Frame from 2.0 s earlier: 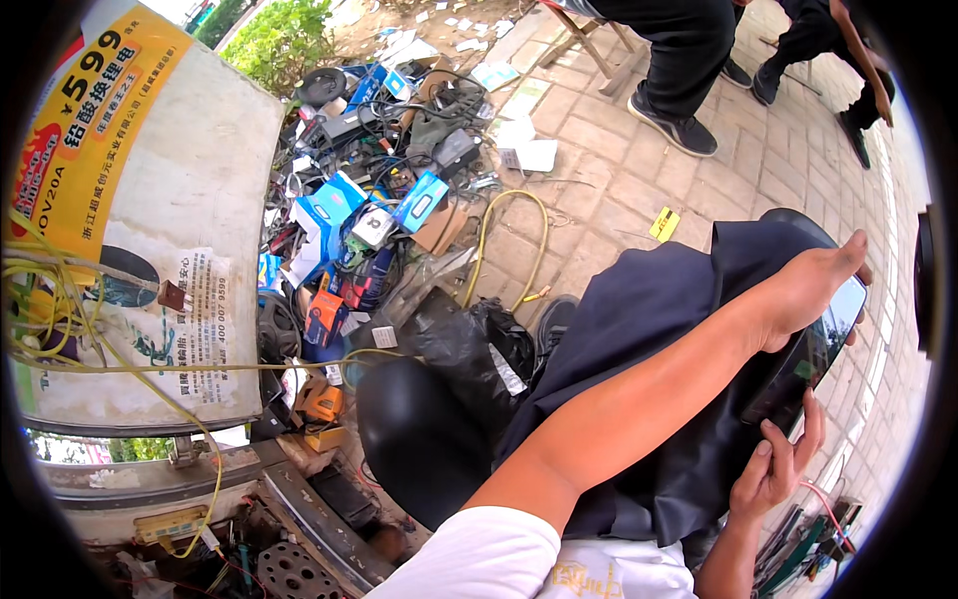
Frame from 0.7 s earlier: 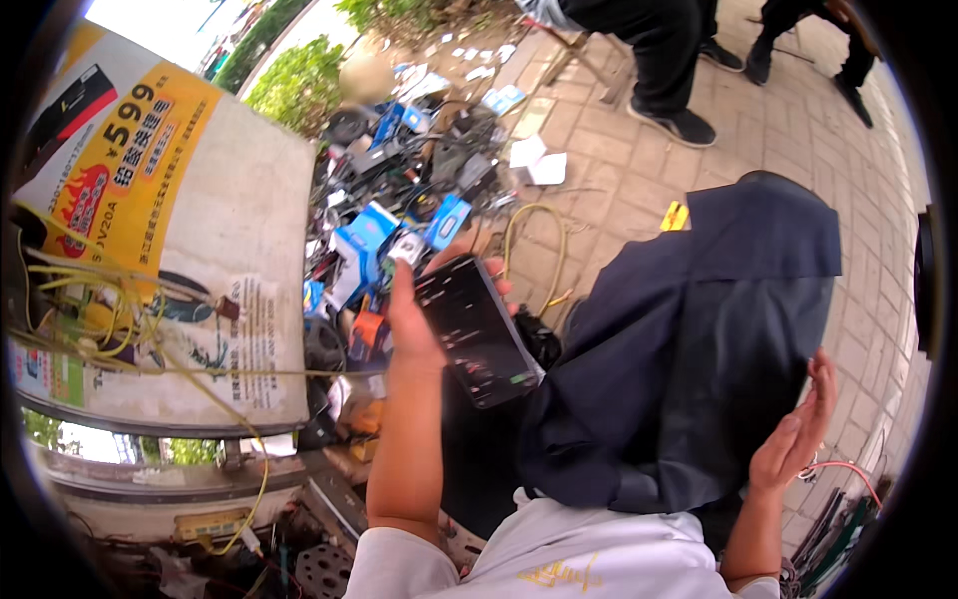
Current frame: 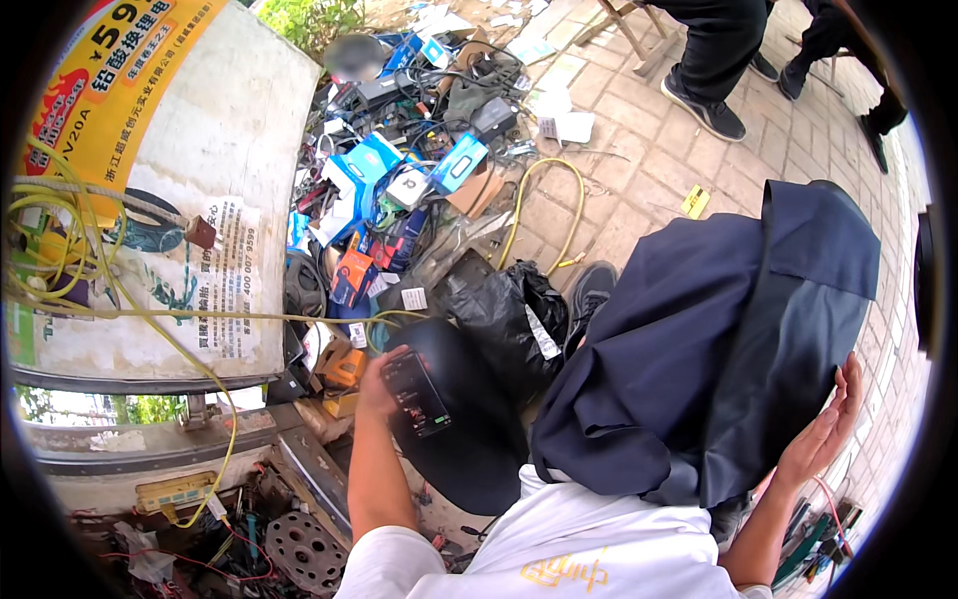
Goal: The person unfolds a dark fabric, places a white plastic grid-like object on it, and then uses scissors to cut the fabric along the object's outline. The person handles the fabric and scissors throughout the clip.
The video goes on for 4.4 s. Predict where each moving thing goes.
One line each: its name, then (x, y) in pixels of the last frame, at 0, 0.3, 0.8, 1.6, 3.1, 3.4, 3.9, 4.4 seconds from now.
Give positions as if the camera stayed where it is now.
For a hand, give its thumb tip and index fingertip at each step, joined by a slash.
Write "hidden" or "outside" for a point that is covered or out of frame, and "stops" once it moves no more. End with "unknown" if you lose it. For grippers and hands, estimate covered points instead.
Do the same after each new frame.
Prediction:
dark fabric sheet: (704, 344) (702, 347) (700, 346) (735, 332) (730, 312) (751, 325) (760, 319) (765, 309)
seat with white plastic grid base: hidden hidden hidden hidden hidden hidden (875, 322) (859, 364)
left hand: (384, 354)/(405, 346) (388, 353)/(404, 351) (405, 371)/(412, 366) (436, 312)/(435, 290) (812, 232)/(806, 244) (862, 273)/(852, 279) (903, 372)/(886, 328) (774, 447)/(818, 389)
right hand: (839, 408)/(855, 363) (840, 406)/(856, 361) (840, 406)/(856, 361) (834, 411)/(848, 373) (851, 332)/(830, 319) (843, 349)/(825, 339) unknown

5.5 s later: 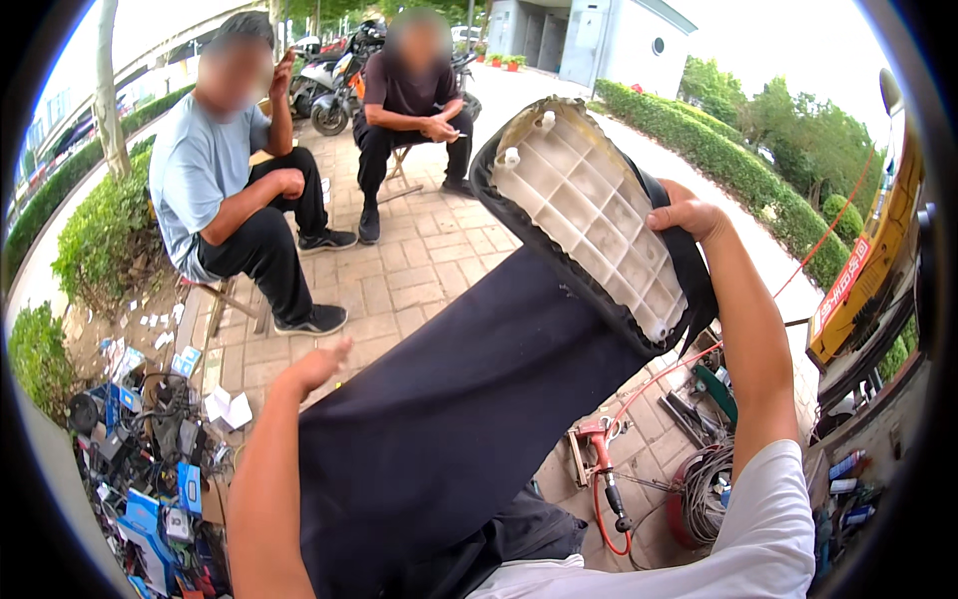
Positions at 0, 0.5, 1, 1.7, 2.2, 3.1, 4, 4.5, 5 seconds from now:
dark fabric sheet: (449, 412) (461, 402) (405, 341) (349, 405) (410, 449) (367, 418) (378, 474) (385, 508) (400, 512)
seat with white plastic grid base: (584, 222) (618, 224) (570, 195) (569, 259) (587, 304) (496, 372) (474, 390) (475, 447) (480, 453)
left hand: (349, 340)/(344, 363) (361, 374)/(361, 387) (264, 222)/(276, 208) (219, 323)/(230, 310) (415, 318)/(420, 356) (385, 260)/(389, 260) (288, 417)/(291, 409) (444, 378)/(456, 373) (472, 402)/(484, 404)
right hand: (648, 221)/(624, 194) (681, 231)/(654, 198) (627, 211)/(623, 171) (640, 276)/(625, 220) (663, 333)/(642, 266) (572, 380)/(552, 335) (526, 386)/(511, 357) (529, 437)/(508, 404) (533, 440)/(512, 410)

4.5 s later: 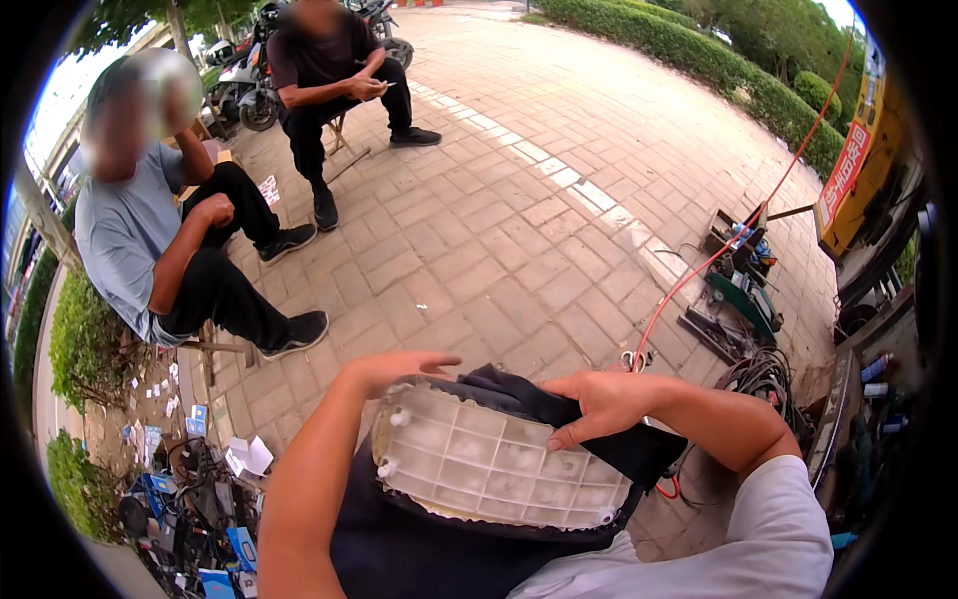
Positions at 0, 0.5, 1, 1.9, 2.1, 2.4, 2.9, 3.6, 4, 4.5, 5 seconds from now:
dark fabric sheet: (419, 547) (435, 545) (419, 531) (426, 538) (420, 539) (414, 540) (413, 547) (363, 501) (372, 510) (387, 503) (378, 488)
seat with white plastic grid base: (497, 457) (506, 457) (485, 421) (471, 437) (474, 438) (470, 448) (472, 452) (491, 413) (502, 409) (509, 396) (496, 397)
left hand: (445, 380)/(459, 363) (484, 394)/(499, 388) (353, 263)/(349, 254) (437, 353)/(448, 348) (430, 364)/(438, 354) (416, 395)/(424, 383) (418, 401)/(429, 381) (485, 505)/(442, 480) (491, 514)/(447, 493) (481, 481)/(451, 490) (488, 477)/(457, 476)
right hand: (554, 450)/(522, 407) (560, 445)/(530, 407) (529, 410)/(507, 374) (524, 423)/(493, 382) (528, 424)/(499, 379) (539, 422)/(520, 385) (496, 399)/(498, 392) (541, 364)/(544, 356) (533, 386)/(543, 361) (548, 380)/(570, 343) (532, 384)/(557, 349)

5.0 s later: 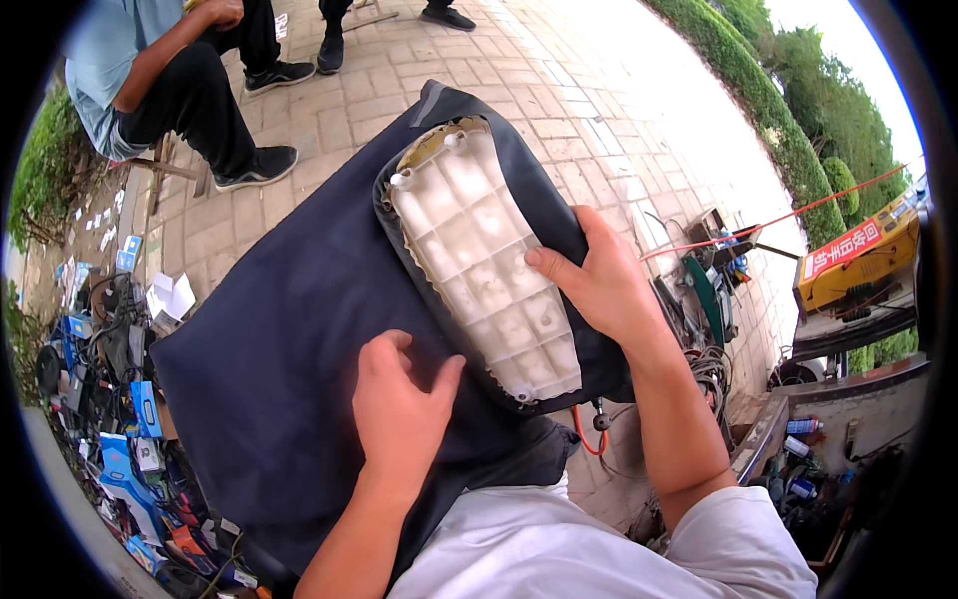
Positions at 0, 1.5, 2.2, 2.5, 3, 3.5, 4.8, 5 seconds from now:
dark fabric sheet: (307, 344) (335, 369) (376, 403) (383, 417) (385, 417) (399, 387) (429, 359) (417, 367)
seat with white plastic grid base: (482, 262) (484, 263) (492, 266) (495, 269) (485, 268) (460, 285) (614, 349) (617, 344)
left hand: (443, 360)/(407, 349) (280, 210)/(285, 194) (335, 327)/(381, 269) (378, 353)/(412, 324) (394, 336)/(405, 325) (383, 340)/(391, 331) (395, 333)/(406, 323) (395, 328)/(400, 318)
right hand: (534, 255)/(565, 230) (516, 249)/(531, 234) (512, 244)/(532, 226) (510, 246)/(531, 227) (501, 243)/(508, 231) (451, 288)/(442, 256) (588, 346)/(605, 329) (514, 460)/(504, 454)

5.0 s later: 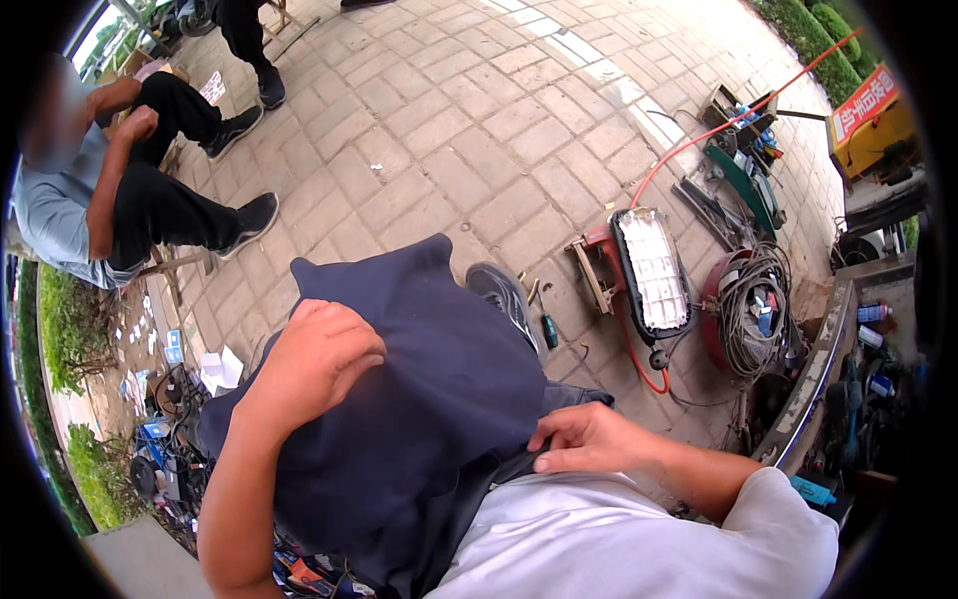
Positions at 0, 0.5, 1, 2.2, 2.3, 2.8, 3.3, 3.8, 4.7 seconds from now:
dark fabric sheet: (404, 397) (402, 434) (399, 417) (383, 394) (382, 395) (383, 396) (385, 402) (363, 371) (326, 433)
left hand: (372, 365)/(371, 357) (377, 331)/(374, 324) (376, 325)/(373, 319) (340, 345)/(318, 238) (340, 346)/(308, 233) (314, 320)/(274, 244) (248, 303)/(264, 304) (216, 178)/(220, 171) (510, 402)/(538, 386)
right hand: (542, 452)/(535, 443) (574, 376)/(560, 367) (549, 365)/(572, 362) (562, 392)/(593, 399) (561, 394)/(593, 401) (567, 404)/(594, 409) (580, 422)/(607, 425) (499, 389)/(550, 387) (523, 392)/(558, 393)

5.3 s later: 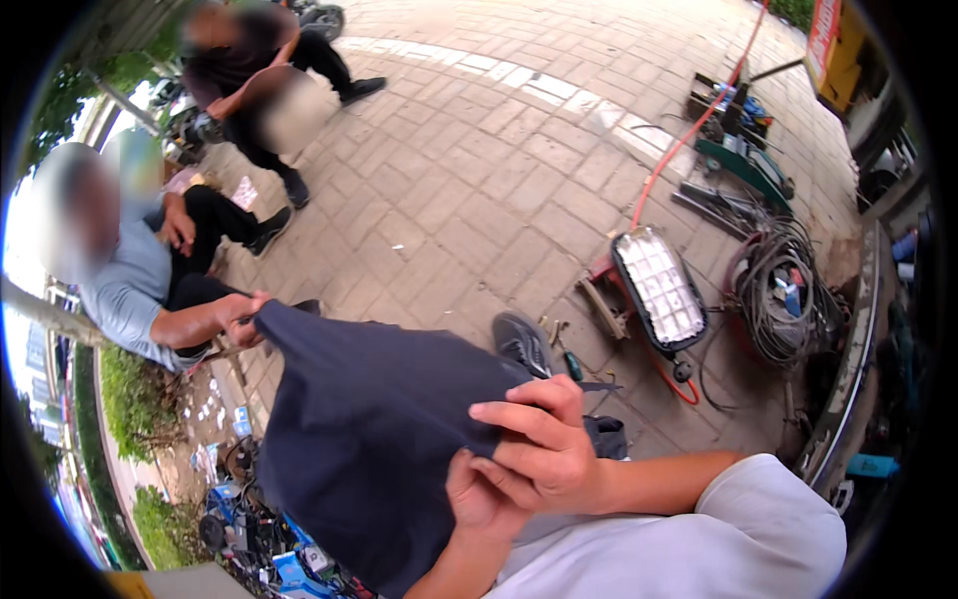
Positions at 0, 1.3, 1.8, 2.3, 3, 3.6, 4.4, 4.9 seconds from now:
dark fabric sheet: (382, 434) (433, 369) (425, 374) (402, 393) (354, 421) (345, 409) (346, 441) (350, 451)
seat with white plastic grid base: (659, 289) (655, 289) (756, 268) (782, 290) stops
white-handled scissors: hidden hidden (625, 240) (625, 240) (625, 240) (625, 240) (626, 468) (616, 448)
left hand: (459, 451)/(501, 417) (445, 468)/(460, 453) (450, 470)/(467, 454) (476, 464)/(499, 457) (523, 425)/(534, 417) (502, 420)/(525, 413) (478, 419)/(502, 413) (480, 414)/(500, 413)
right hand: (485, 467)/(499, 455) (671, 285)/(699, 278) (786, 287)/(786, 289) (647, 265)/(651, 264) (636, 277)/(637, 281) (681, 254)/(682, 255) (607, 455)/(582, 460) (617, 467)/(575, 441)

